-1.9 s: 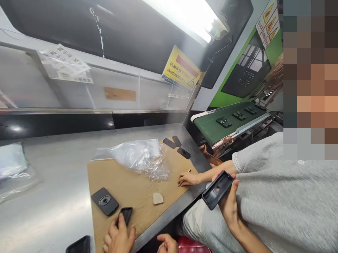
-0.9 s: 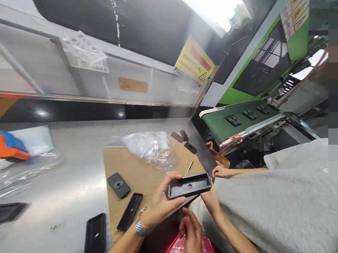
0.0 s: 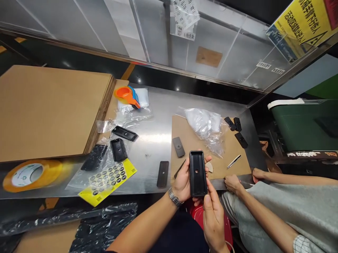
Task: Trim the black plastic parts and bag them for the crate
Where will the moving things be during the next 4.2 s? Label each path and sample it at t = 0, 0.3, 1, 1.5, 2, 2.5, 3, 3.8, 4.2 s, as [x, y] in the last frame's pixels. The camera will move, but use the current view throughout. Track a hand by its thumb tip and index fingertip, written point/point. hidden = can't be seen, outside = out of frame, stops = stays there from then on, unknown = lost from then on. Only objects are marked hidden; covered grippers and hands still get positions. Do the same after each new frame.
black plastic shell with centre hole: [198, 174] [196, 172] [195, 171] [196, 171] [196, 173] [195, 173] [194, 174] [197, 182] [189, 179]
left hand: [189, 156]/[207, 156] [188, 155]/[207, 157] [187, 154]/[205, 156] [191, 153]/[202, 150] [189, 155]/[199, 150] [187, 156]/[198, 151] [186, 156]/[196, 150] [200, 163]/[207, 171] [191, 164]/[201, 170]
right hand: [207, 196]/[207, 180] [205, 194]/[204, 178] [203, 191]/[202, 176] [206, 191]/[202, 183] [192, 196]/[193, 187] [192, 198]/[189, 197] [196, 199]/[192, 196] [193, 193]/[189, 187] [217, 195]/[212, 198]

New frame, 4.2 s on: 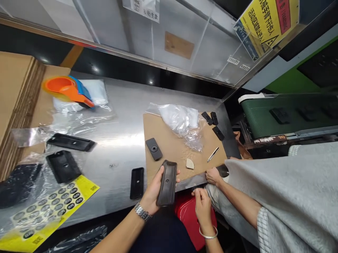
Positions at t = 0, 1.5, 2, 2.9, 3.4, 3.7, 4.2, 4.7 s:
black plastic shell with centre hole: [167, 183] [166, 182] [167, 182] [169, 182] [176, 182] [177, 184] stops
left hand: [168, 168]/[179, 172] [158, 163]/[175, 162] [165, 169]/[172, 160] [166, 169]/[174, 163] [169, 181]/[174, 168] [166, 198]/[175, 177] [164, 202]/[174, 179] [167, 191]/[174, 180]

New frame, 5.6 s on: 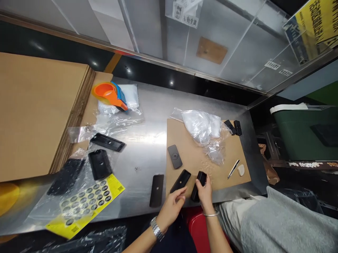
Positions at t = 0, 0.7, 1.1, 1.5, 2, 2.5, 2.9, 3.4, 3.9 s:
small clear plastic bag: hidden [214, 144] [215, 144] [211, 155] [206, 176] [209, 180] [207, 176] [197, 160] [202, 168]
left hand: [187, 196]/[189, 188] [191, 174]/[192, 170] [201, 156]/[201, 155] [211, 148]/[212, 150] [208, 164]/[207, 166] [211, 176]/[208, 176] [202, 177]/[204, 173] [189, 165]/[193, 161] [195, 172]/[197, 171]
right hand: [198, 179]/[204, 173] [213, 131]/[214, 129] [217, 134]/[216, 135] [206, 163]/[203, 164] [218, 169]/[213, 171] [210, 179]/[212, 184] [208, 179]/[209, 184] [203, 190]/[202, 192] [205, 193]/[201, 197]

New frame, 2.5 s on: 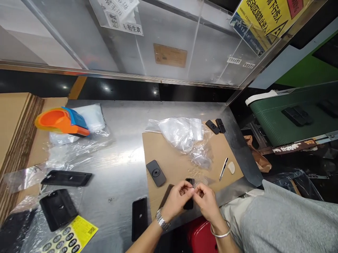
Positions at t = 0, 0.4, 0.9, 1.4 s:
black plastic shell with centre hole: [189, 195] [189, 195] [189, 196] [190, 204]
small clear plastic bag: [191, 193] [190, 187] [180, 171] [188, 178]
left hand: [192, 188]/[190, 188] [184, 190]/[186, 185] [172, 179]/[176, 172] [180, 185]/[184, 182]
right hand: [192, 191]/[195, 196] [191, 192]/[192, 197] [193, 202]/[193, 204] [193, 205]/[191, 211]

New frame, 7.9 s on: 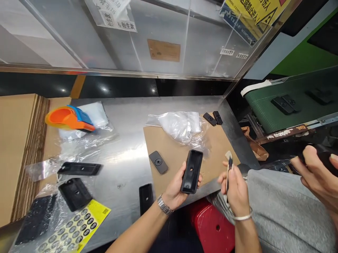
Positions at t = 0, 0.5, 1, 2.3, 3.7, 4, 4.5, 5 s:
black plastic shell with centre hole: [192, 171] [188, 171] [187, 173] [186, 173] [175, 169] stops
slim metal utility knife: [228, 176] [208, 198] [202, 201] [198, 198] [190, 194] [190, 195] [189, 194] [193, 189]
left hand: [187, 162]/[200, 171] [184, 162]/[196, 166] [183, 164]/[194, 169] [182, 165]/[191, 169] [168, 164]/[181, 161] [168, 164]/[180, 161] [168, 165]/[179, 164] [170, 164]/[179, 166]
right hand: [229, 171]/[222, 163] [210, 199]/[204, 197] [200, 205]/[206, 212] [198, 200]/[203, 207] [193, 201]/[192, 187] [193, 201]/[192, 187] [194, 200]/[191, 187] [196, 195]/[193, 180]

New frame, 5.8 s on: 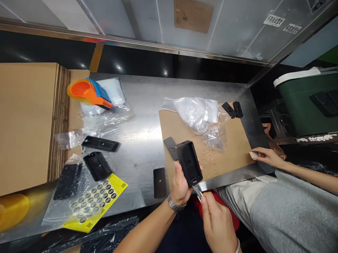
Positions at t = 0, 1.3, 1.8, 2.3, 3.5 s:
black plastic shell with centre hole: [189, 164] hidden [180, 167] [179, 166] [182, 168]
slim metal utility knife: [200, 196] [195, 198] [194, 200] [208, 194] [206, 193]
right hand: [205, 200]/[200, 204] [199, 202]/[197, 208] [197, 202]/[193, 211] [210, 206]/[209, 187] [212, 207]/[210, 187]

